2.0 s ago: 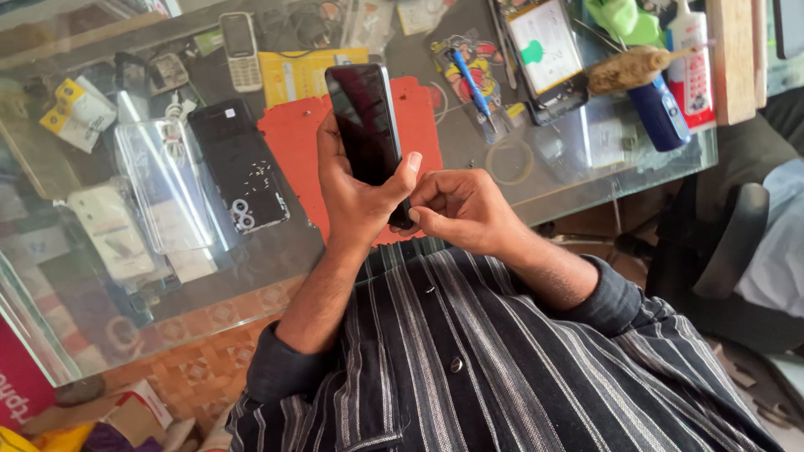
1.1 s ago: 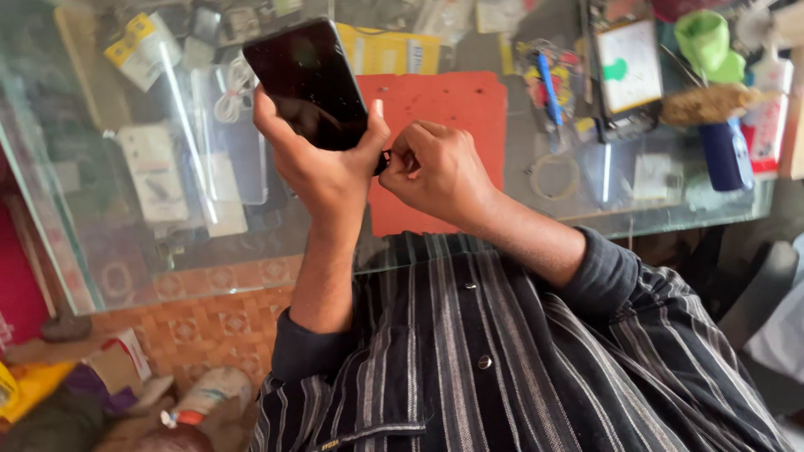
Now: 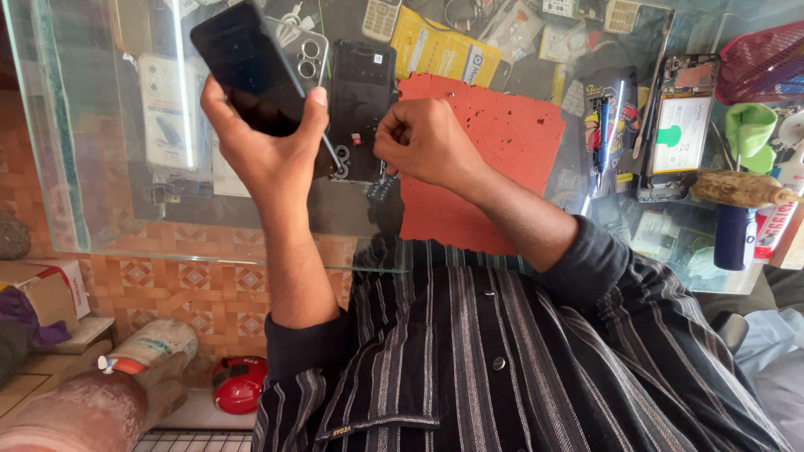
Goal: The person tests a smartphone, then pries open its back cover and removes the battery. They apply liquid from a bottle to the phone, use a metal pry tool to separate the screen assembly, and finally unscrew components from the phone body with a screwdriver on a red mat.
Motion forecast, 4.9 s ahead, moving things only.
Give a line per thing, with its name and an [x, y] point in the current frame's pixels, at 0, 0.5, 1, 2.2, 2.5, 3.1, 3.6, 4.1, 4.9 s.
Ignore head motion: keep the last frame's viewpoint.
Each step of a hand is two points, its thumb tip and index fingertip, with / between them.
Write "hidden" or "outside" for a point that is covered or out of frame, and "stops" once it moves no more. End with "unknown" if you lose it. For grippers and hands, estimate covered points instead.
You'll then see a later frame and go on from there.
black smartphone with open back: [264, 88] [363, 108] [452, 120] [483, 159] [486, 160] [490, 173] [488, 177] [496, 181] [443, 182]
left hand: [318, 91]/[239, 65] [392, 111]/[351, 74] [499, 140]/[448, 80] [518, 178]/[482, 108] [511, 187]/[466, 104] [510, 204]/[478, 116] [494, 211]/[472, 121] [505, 207]/[497, 125] [404, 217]/[467, 108]
right hand: [382, 142]/[391, 148] [436, 176]/[420, 167] [486, 201]/[477, 195] [525, 147]/[528, 117] [537, 150]/[536, 114] [552, 151]/[548, 139] [557, 174]/[545, 167] [553, 200]/[544, 170] [528, 215]/[534, 187]

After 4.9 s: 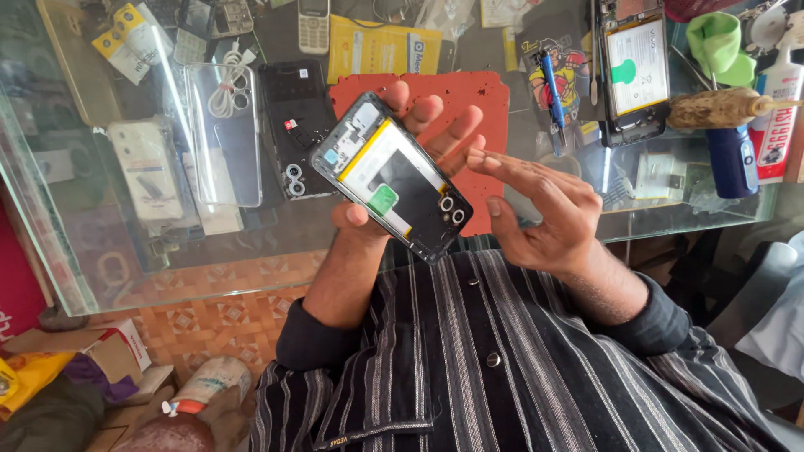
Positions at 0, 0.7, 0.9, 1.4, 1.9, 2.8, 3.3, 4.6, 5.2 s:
black smartphone with open back: [392, 176] [394, 168] [405, 169] [420, 152] [425, 163] [426, 166] [428, 165] [433, 170] [431, 177]
blue screwdriver: [553, 93] [553, 93] [553, 93] [557, 76] [494, 104] [466, 113] [468, 116] [513, 82] [544, 77]
left hand: [361, 218]/[398, 97] [364, 183]/[422, 95] [394, 141]/[420, 118] [451, 170]/[417, 107] [459, 186]/[441, 117] [460, 182]/[447, 121] [463, 182]/[447, 120] [445, 131]/[444, 116] [444, 104]/[442, 91]
right hand: [493, 187]/[490, 158] [528, 160]/[526, 160] [568, 114]/[576, 100] [553, 87]/[566, 82] [485, 114]/[526, 92] [451, 108]/[477, 105] [461, 113]/[481, 103] [488, 103]/[548, 52] [520, 86]/[598, 33]

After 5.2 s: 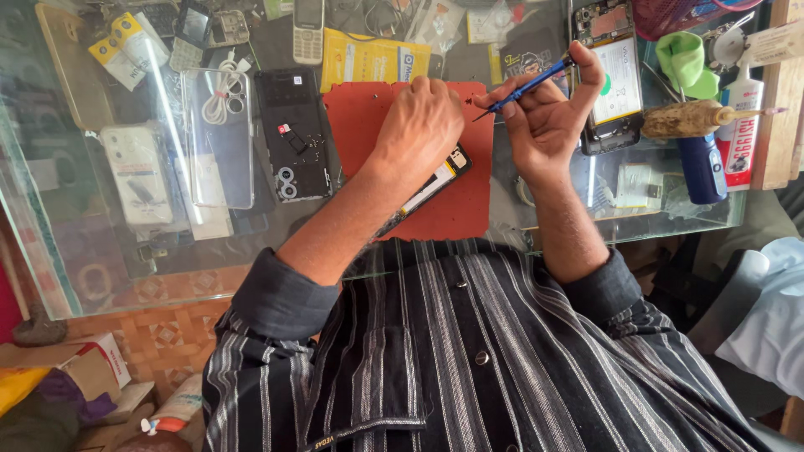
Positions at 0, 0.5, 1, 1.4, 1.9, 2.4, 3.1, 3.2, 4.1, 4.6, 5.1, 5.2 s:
blue screwdriver: [525, 87] [520, 89] [511, 94] [530, 80] [473, 101] [452, 113] [530, 78] [552, 74] [525, 99] [523, 102] stops
left hand: [433, 115]/[431, 103] [427, 111]/[428, 106] [448, 142]/[447, 123] [420, 150]/[415, 144] [383, 129]/[377, 107] [421, 151]/[418, 138] [429, 117]/[430, 112] [425, 117]/[428, 116] [424, 119]/[416, 105] [423, 114]/[423, 118] [428, 123]/[424, 134] [430, 121]/[427, 132]
right hand: [505, 99]/[575, 50] [497, 102]/[567, 50] [490, 108]/[560, 63] [521, 91]/[578, 45] [460, 114]/[498, 87] [453, 117]/[458, 101] [519, 94]/[578, 47] [539, 92]/[596, 45] [524, 124]/[535, 72] stops

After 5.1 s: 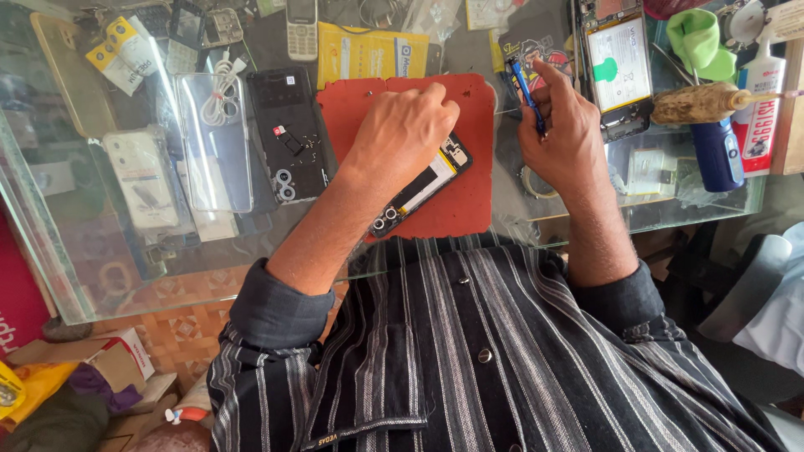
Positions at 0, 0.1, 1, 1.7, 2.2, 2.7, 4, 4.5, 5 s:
black smartphone with open back: [418, 180] [418, 180] [418, 180] [418, 180] [418, 180] [418, 180] [416, 162] [400, 157] [422, 165]
blue screwdriver: [526, 94] [527, 95] [526, 92] [526, 83] [523, 74] [520, 74] [496, 117] [509, 120] [504, 85]
left hand: [429, 114]/[425, 126] [432, 113]/[429, 124] [427, 121]/[425, 116] [437, 110]/[434, 111] [431, 97]/[429, 96] [435, 89]/[432, 83] [422, 181]/[430, 140] [387, 153]/[392, 124] [453, 185]/[412, 118]
right hand: [529, 110]/[537, 63] [529, 109]/[538, 62] [533, 104]/[537, 62] [530, 89]/[533, 52] [523, 71]/[524, 41] [519, 68]/[520, 39] [486, 104]/[448, 107] [492, 106]/[469, 105] [486, 99]/[533, 48]

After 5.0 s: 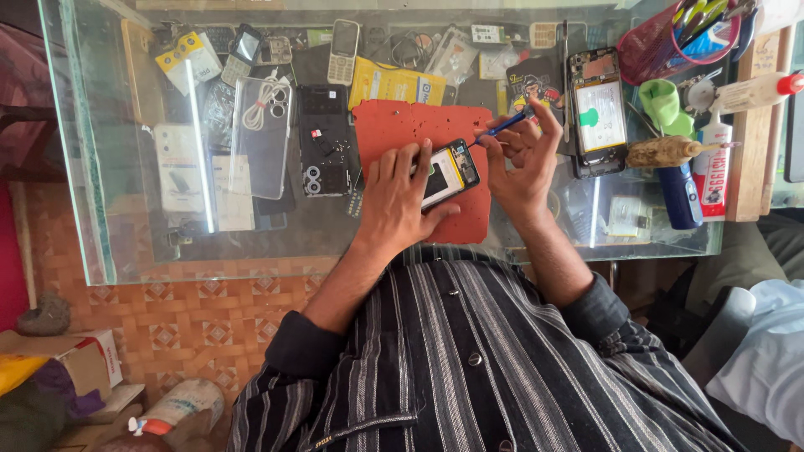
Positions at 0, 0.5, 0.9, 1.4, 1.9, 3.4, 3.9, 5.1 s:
blue screwdriver: [505, 124] [499, 126] [479, 134] [491, 127] [531, 120] [537, 122] [540, 123] [530, 120]
left hand: [453, 207]/[424, 144] [457, 199]/[429, 143] [456, 199]/[430, 142] [459, 200]/[428, 144] [460, 141]/[460, 134] [462, 127]/[463, 125] [460, 122]/[454, 118] [325, 156]/[316, 144]
right hand: [489, 135]/[531, 97] [479, 128]/[523, 100] [474, 136]/[494, 106] [469, 123]/[505, 88] [509, 114]/[574, 65] [510, 110]/[581, 58] [512, 107]/[583, 54] [496, 166]/[500, 130]

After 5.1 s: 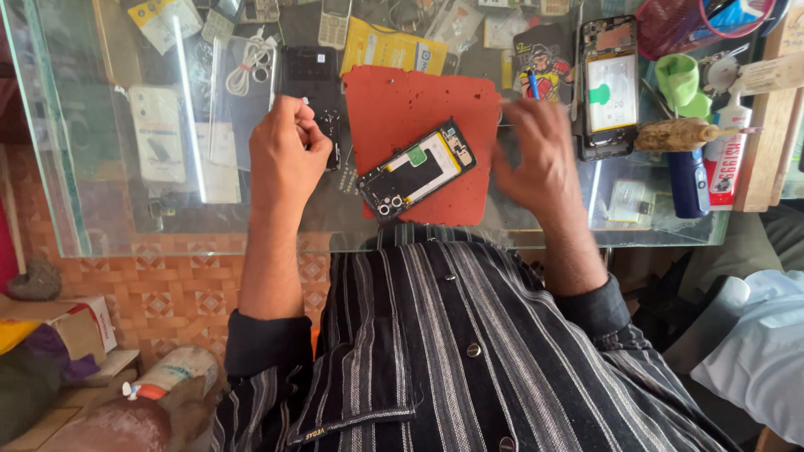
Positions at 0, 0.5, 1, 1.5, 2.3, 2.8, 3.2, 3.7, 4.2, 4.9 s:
black smartphone with open back: [416, 172] [421, 178] [439, 174] [396, 123] [418, 133] [446, 155] [448, 162] [461, 177] [455, 191] [444, 103]
left hand: [316, 127]/[306, 114] [303, 138]/[296, 125] [467, 194]/[458, 142] [433, 123]/[389, 90] [444, 124]/[407, 85] [472, 171]/[432, 103] [463, 192]/[431, 112] [465, 209]/[462, 123] [437, 219]/[472, 142] [440, 119]/[401, 73]
right hand: [497, 144]/[504, 105] [457, 196]/[453, 136] [476, 159]/[475, 144] [446, 191]/[429, 192] [455, 175]/[450, 162] [491, 134]/[487, 112] [499, 149]/[495, 149] [502, 169]/[483, 140] [494, 177]/[491, 173] [504, 159]/[501, 138]

